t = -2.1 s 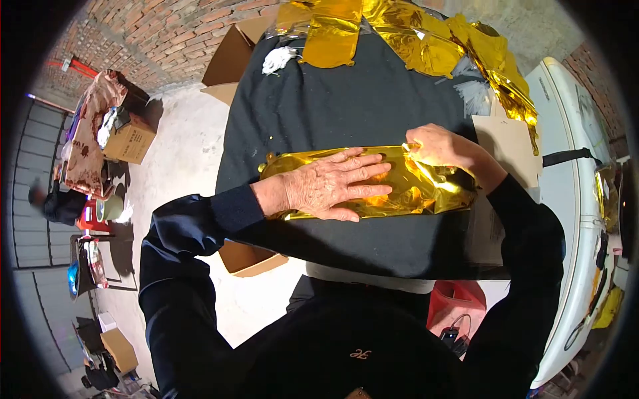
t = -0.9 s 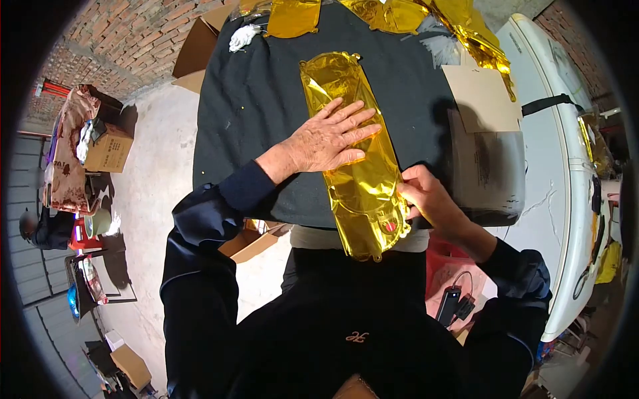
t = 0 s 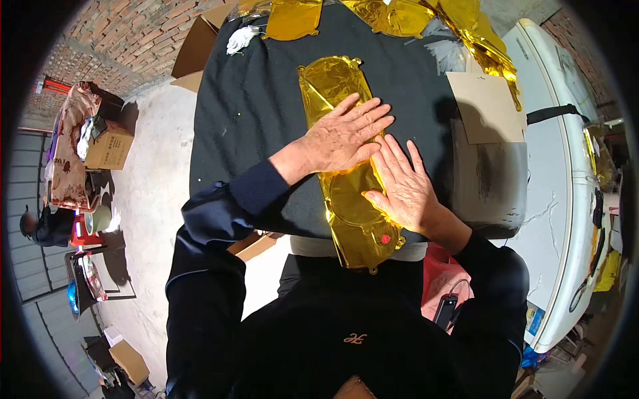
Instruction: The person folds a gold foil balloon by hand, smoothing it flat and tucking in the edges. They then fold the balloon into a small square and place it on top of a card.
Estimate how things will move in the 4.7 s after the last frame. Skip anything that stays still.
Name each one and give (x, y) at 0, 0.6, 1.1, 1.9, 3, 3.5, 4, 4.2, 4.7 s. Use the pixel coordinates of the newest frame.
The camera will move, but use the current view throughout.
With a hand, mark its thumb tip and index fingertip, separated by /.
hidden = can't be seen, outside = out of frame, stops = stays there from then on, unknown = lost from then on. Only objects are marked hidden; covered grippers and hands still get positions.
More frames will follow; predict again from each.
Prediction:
gold foil balloon: (349, 172) (351, 171) (352, 175) (354, 169) (350, 159) (347, 142) (346, 138) (346, 136) (344, 131)
left hand: (380, 150)/(391, 117) (376, 145)/(390, 118) (377, 148)/(392, 120) (322, 188)/(345, 165) (329, 220)/(338, 206) (331, 205)/(326, 195) (326, 198)/(318, 194) (325, 194)/(317, 191) (320, 179)/(312, 181)
right hand: (368, 196)/(377, 151) (373, 253)/(377, 204) (401, 234)/(379, 203) (396, 208)/(377, 195) (397, 206)/(387, 195) (390, 187)/(387, 182) (392, 193)/(391, 177) (392, 193)/(393, 175) (391, 191)/(394, 172)

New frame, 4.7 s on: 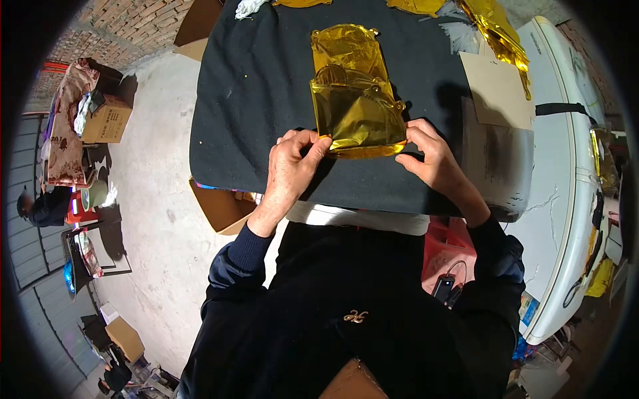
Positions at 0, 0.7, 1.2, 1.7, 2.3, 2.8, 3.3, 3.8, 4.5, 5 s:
gold foil balloon: (355, 96) (355, 90) (357, 89) (356, 86) (355, 86) (356, 83) (360, 81) stops
left hand: (328, 143)/(319, 145) (331, 144)/(322, 138) (330, 155)/(320, 145) (328, 145)/(318, 143) (326, 140)/(318, 139) (325, 135)/(318, 135) (334, 131)/(322, 110) (385, 152)/(387, 104) (383, 148)/(384, 108) (376, 137)/(385, 107)
right hand: (400, 160)/(404, 140) (395, 146)/(402, 141) (394, 147)/(400, 140) (394, 145)/(399, 138) (394, 138)/(403, 138) (392, 134)/(398, 136) (391, 135)/(396, 135) (392, 135)/(397, 136) (391, 132)/(399, 125) (405, 144)/(409, 139)

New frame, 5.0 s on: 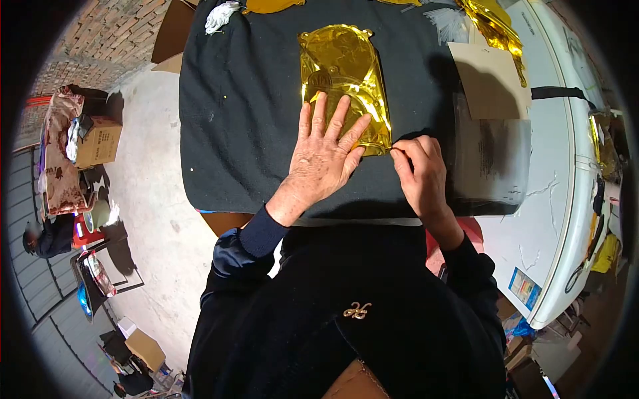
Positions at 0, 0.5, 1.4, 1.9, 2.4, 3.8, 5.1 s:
gold foil balloon: (344, 92) (344, 91) (339, 85) (362, 97) (375, 117) (349, 139) (346, 141)
left hand: (364, 149)/(371, 116) (362, 150)/(369, 116) (362, 155)/(366, 120) (363, 157)/(378, 126) (351, 171)/(378, 148) (356, 92)/(361, 61) (353, 92)/(362, 69)
right hand: (394, 152)/(398, 147) (388, 147)/(394, 148) (352, 127)/(341, 85) (313, 93)/(313, 76) (343, 92)/(348, 81) (372, 110)/(370, 120) (378, 118)/(388, 120)

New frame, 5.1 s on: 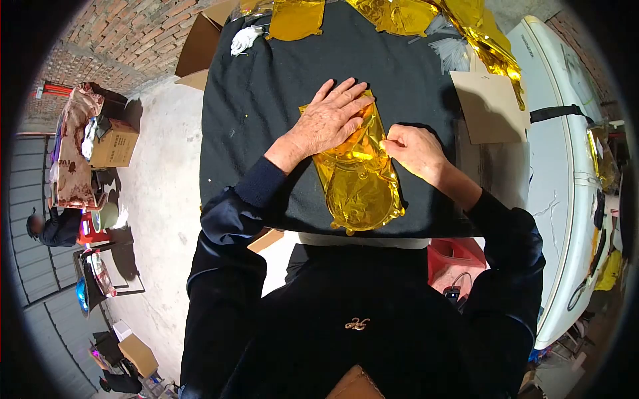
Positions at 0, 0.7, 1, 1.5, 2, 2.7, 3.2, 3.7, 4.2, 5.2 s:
gold foil balloon: (354, 164) (354, 167) (353, 168) (352, 172) (352, 175) (348, 199) (349, 198) (347, 196) (348, 196) (345, 163)
left hand: (362, 118)/(371, 98) (372, 131)/(382, 105) (373, 134)/(383, 106) (372, 136)/(383, 107) (374, 142)/(385, 112) unknown
right hand: (384, 143)/(393, 145) (388, 137)/(389, 132) (389, 159)/(382, 142) (410, 189)/(393, 172) (393, 235)/(386, 194) (378, 221)/(369, 209) (383, 221)/(370, 208) (382, 221)/(369, 208) (382, 222)/(370, 210) (378, 172)/(381, 171)

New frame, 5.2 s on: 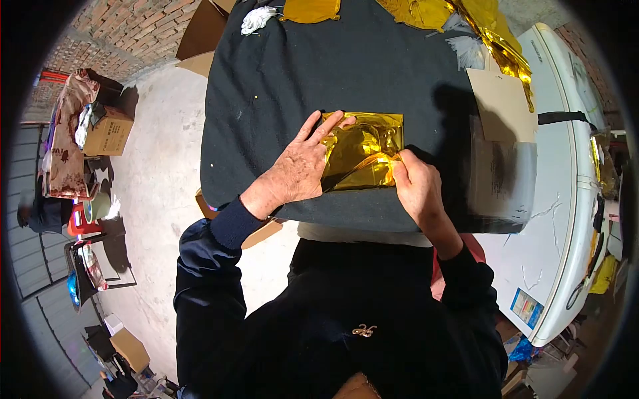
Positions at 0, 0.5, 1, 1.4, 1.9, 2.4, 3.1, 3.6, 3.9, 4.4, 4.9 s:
left hand: (331, 172)/(349, 140) (325, 179)/(322, 163) (335, 164)/(327, 165) (334, 155)/(327, 162) (333, 156)/(328, 155) (366, 171)/(371, 137) (387, 186)/(386, 142) (376, 175)/(384, 140) unknown
right hand: (396, 163)/(399, 162) (396, 163)/(400, 162) (396, 158)/(401, 165) (394, 152)/(404, 153) (392, 151)/(405, 149) (388, 151)/(404, 148) (397, 147)/(409, 138) (362, 214)/(381, 161) (369, 211)/(392, 162) (343, 155)/(361, 104) (348, 146)/(360, 101)

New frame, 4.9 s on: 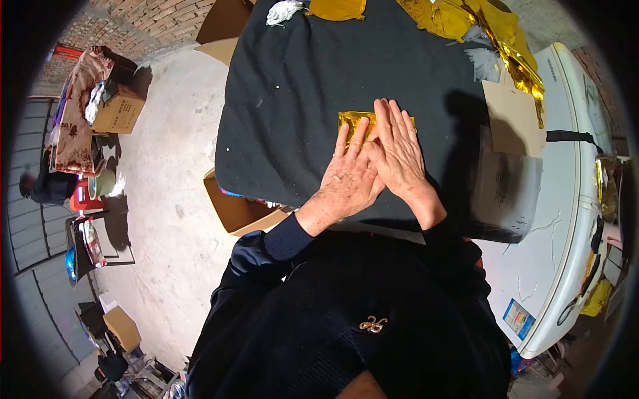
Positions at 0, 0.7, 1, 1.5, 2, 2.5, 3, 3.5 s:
gold foil balloon: (373, 144) (368, 148) (368, 149) (369, 149) (373, 150) (373, 153) (346, 144) (285, 126)
printed card with plain tan back: (513, 119) (513, 119) (513, 119) (513, 119) (513, 119) (512, 119) (515, 120) (406, 129)
left hand: (392, 175)/(389, 137) (347, 162)/(342, 123) (363, 129)/(370, 102) (371, 131)/(363, 111) (376, 138)/(368, 120) (369, 142)/(362, 134) (327, 135)/(333, 130) (248, 137)/(254, 112)
right hand: (364, 143)/(378, 101) (357, 145)/(373, 106) (361, 142)/(379, 104) (363, 142)/(385, 102) (384, 129)/(416, 87) (478, 111)/(500, 102) (526, 100)/(527, 105) (433, 83)/(420, 85)

